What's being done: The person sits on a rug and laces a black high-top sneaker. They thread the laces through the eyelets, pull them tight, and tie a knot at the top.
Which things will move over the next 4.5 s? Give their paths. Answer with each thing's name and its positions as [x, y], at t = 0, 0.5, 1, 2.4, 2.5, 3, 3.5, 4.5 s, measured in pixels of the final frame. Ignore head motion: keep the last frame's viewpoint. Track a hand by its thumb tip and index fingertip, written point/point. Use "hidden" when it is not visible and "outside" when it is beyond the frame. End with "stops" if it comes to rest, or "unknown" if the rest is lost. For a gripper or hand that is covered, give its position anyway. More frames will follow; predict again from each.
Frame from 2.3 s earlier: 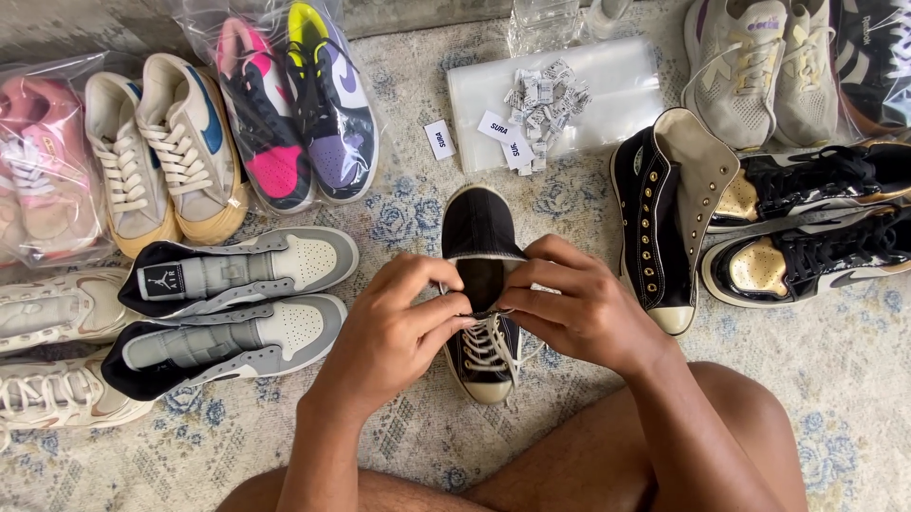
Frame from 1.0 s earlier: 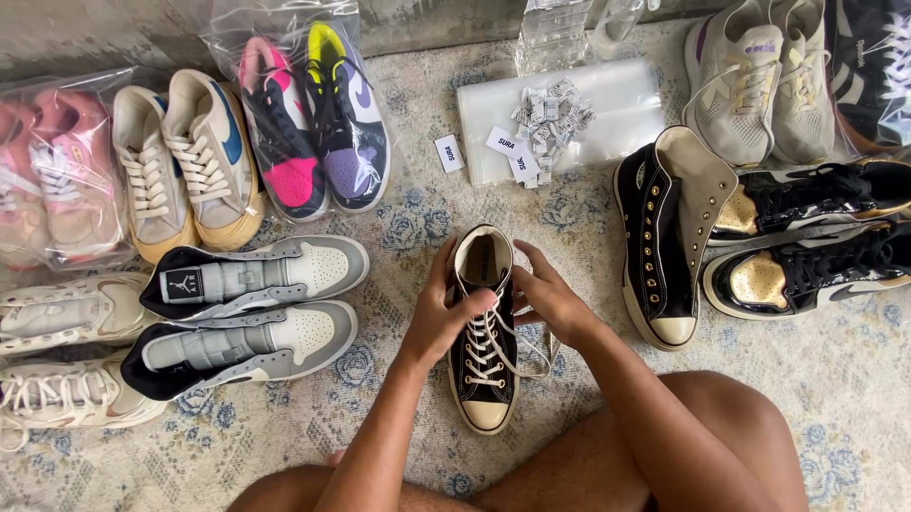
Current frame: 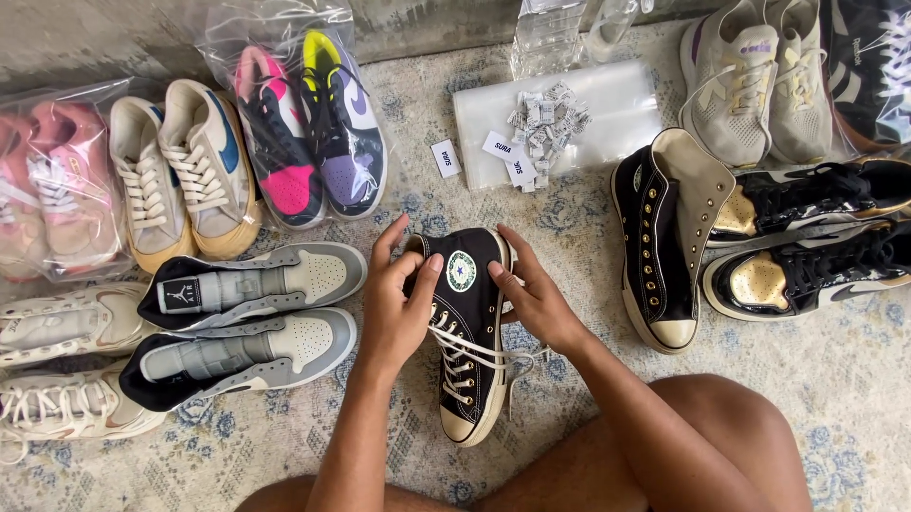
black high-top sneaker with white laces: [468, 333] [473, 338] [479, 344] [469, 345] [471, 345] [487, 342] [488, 342] [487, 334]
white shoelace: [461, 353] [461, 353] [461, 353] [461, 353] [461, 353] [461, 353] [495, 342] [504, 346]
left hand: [439, 258]/[436, 277] [453, 283]/[451, 303] [454, 296]/[450, 320] [425, 267]/[428, 254] [432, 270]/[434, 258] [417, 252]/[432, 271] [499, 335]/[479, 365] [551, 430]/[526, 446]
right hand: [494, 261]/[502, 226] [512, 262]/[511, 219] [513, 292]/[500, 248] [505, 313]/[492, 253] [506, 305]/[492, 250] [503, 299]/[490, 239] [505, 292]/[486, 235] [514, 281]/[492, 224]

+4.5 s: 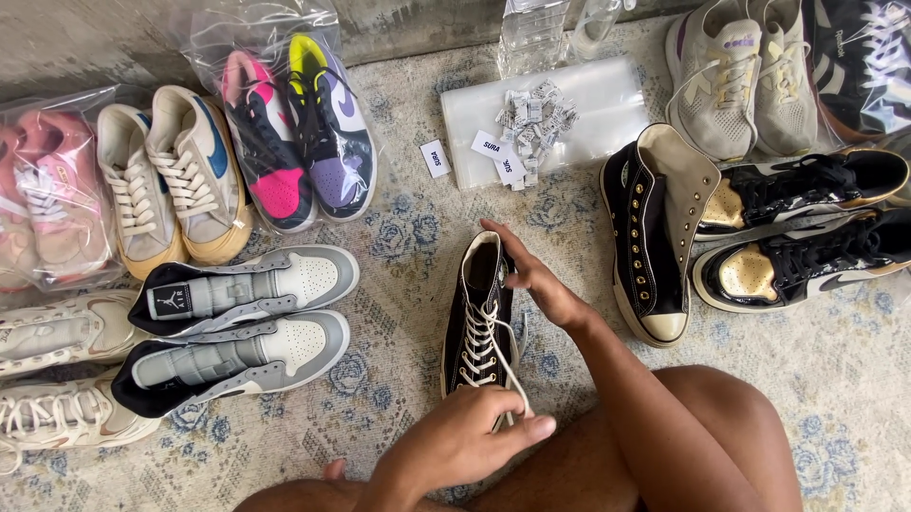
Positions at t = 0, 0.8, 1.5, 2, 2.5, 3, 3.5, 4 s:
white shoelace: [491, 346] [488, 320] [496, 337] [509, 345] [516, 363] [484, 371] [489, 369] [489, 353]
left hand: [545, 428]/[521, 444] [510, 325]/[479, 359] [462, 335]/[478, 348] [510, 370]/[525, 386] [504, 398]/[521, 423] [452, 453]/[437, 468] [472, 468]/[454, 491] [472, 449]/[460, 467]
right hand: [507, 279]/[485, 222] [499, 261]/[488, 226] [495, 267]/[483, 225] [493, 271]/[486, 226] [491, 272]/[485, 224] [489, 275]/[483, 227] [490, 275]/[486, 226] [502, 326]/[537, 320]

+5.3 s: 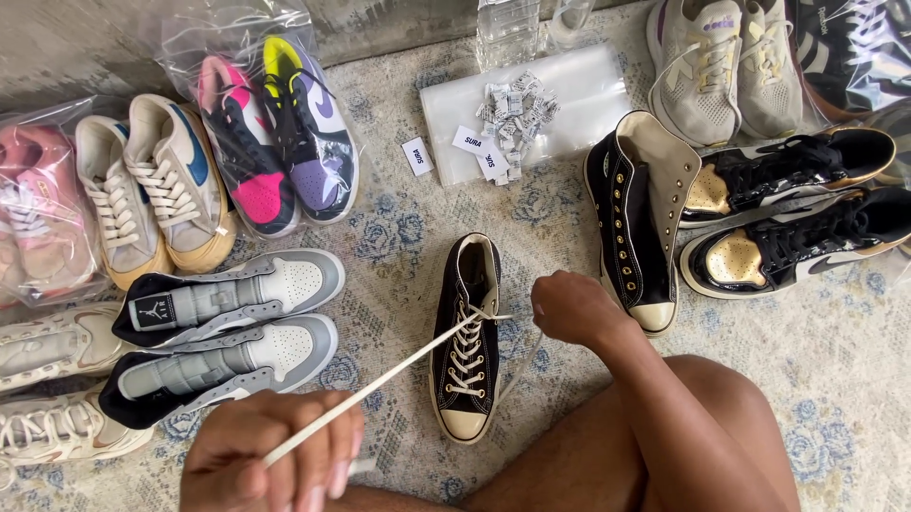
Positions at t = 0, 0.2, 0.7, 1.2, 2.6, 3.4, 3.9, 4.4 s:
black high-top sneaker with white laces: [468, 338] [468, 338] [468, 338] [468, 338] [468, 338] [468, 338] [468, 338] [436, 352]
white shoelace: [458, 330] [450, 329] [440, 337] [447, 358] [454, 394] [434, 401] [437, 364] [423, 362]
left hand: [264, 475]/outside [210, 484]/outside outside outside [303, 360]/[287, 317] [360, 361]/[365, 348] [410, 334]/[411, 338] [403, 324]/[410, 324]
right hand: [553, 313]/[551, 319] [537, 311]/[541, 280] [479, 339]/[462, 317] [483, 342]/[472, 339] [501, 399]/[493, 381] [482, 414]/[473, 393] [478, 390]/[468, 373] [447, 335]/[429, 312]

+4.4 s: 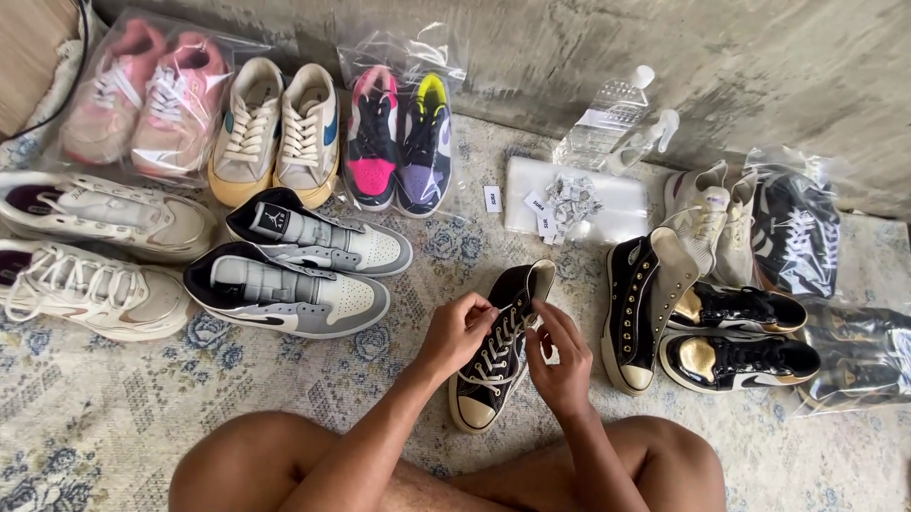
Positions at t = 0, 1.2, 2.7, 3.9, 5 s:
black high-top sneaker with white laces: [498, 348] [497, 329] [502, 328] stops
white shoelace: [495, 350] [497, 324] [502, 320] [515, 302] [528, 304]
left hand: [491, 315]/[492, 318] [500, 300]/[503, 303] [494, 290]/[501, 291] [471, 273]/[479, 270] [510, 318]/[504, 282]
right hand: [535, 328]/[536, 304] [530, 295]/[528, 293] [516, 297]/[519, 291] [612, 302]/[615, 296] [592, 328]/[583, 333]

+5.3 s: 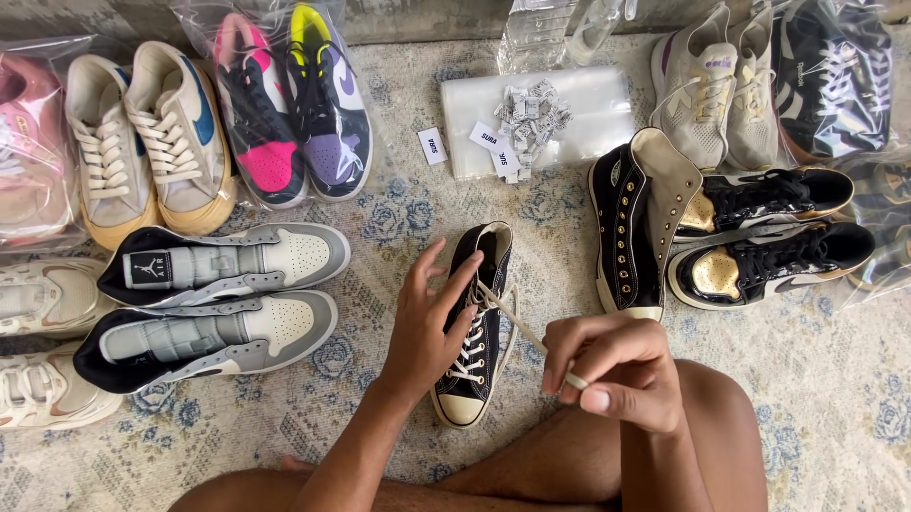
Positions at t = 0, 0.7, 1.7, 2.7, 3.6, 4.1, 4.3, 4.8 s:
black high-top sneaker with white laces: [471, 324] [470, 326] [468, 328] [476, 329] [480, 338] [480, 338] [480, 338] [481, 307]
white shoelace: [491, 307] [471, 337] [463, 343] [468, 334] [453, 311] [466, 317] [465, 320] [467, 312]
left hand: [472, 307]/[476, 257] [476, 306]/[477, 258] [462, 322]/[459, 322] [447, 367]/[442, 369] [456, 283]/[461, 292] [437, 289]/[431, 281] [496, 357]/[437, 284] [502, 393]/[432, 338]
right hand: [584, 402]/[577, 404] [531, 494]/[546, 498] [486, 318]/[488, 305] [469, 336]/[471, 357] [429, 386]/[443, 401] [513, 326]/[516, 353] [502, 308]/[494, 323] [541, 216]/[509, 202]

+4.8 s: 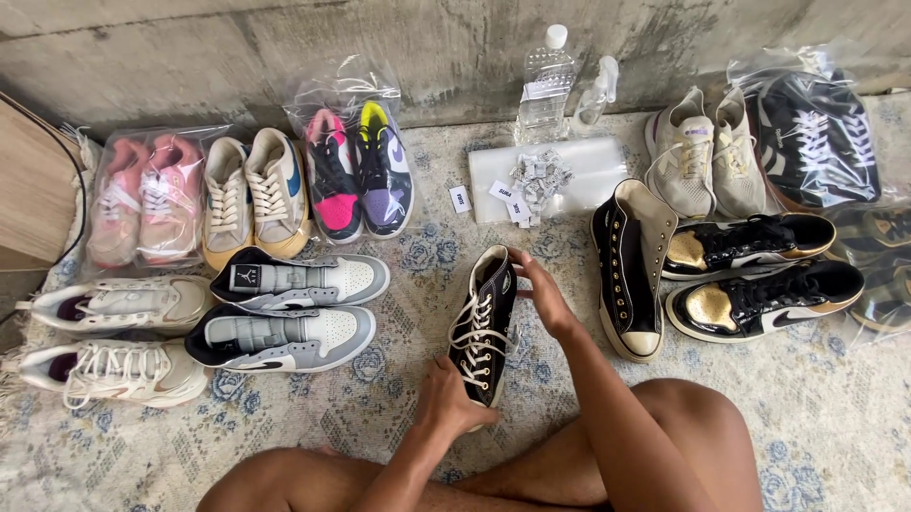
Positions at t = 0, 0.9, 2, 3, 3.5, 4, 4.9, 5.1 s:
black high-top sneaker with white laces: [484, 330] [485, 312] [482, 298] [482, 300] [485, 298] [486, 307] [497, 306] [498, 307]
white shoelace: [477, 341] [476, 317] [480, 309] [485, 308] stops
left hand: [505, 412]/[448, 366] [478, 374]/[443, 331] [471, 323]/[477, 330] [470, 346]/[477, 348] [472, 347]/[477, 349] [466, 343]/[472, 342] [495, 349]/[472, 307] [497, 348]/[472, 307]
right hand: [524, 252]/[506, 248] [480, 340]/[494, 344] [501, 285]/[499, 281] [504, 258]/[507, 265] [525, 255]/[515, 265] [520, 276]/[521, 284] stops

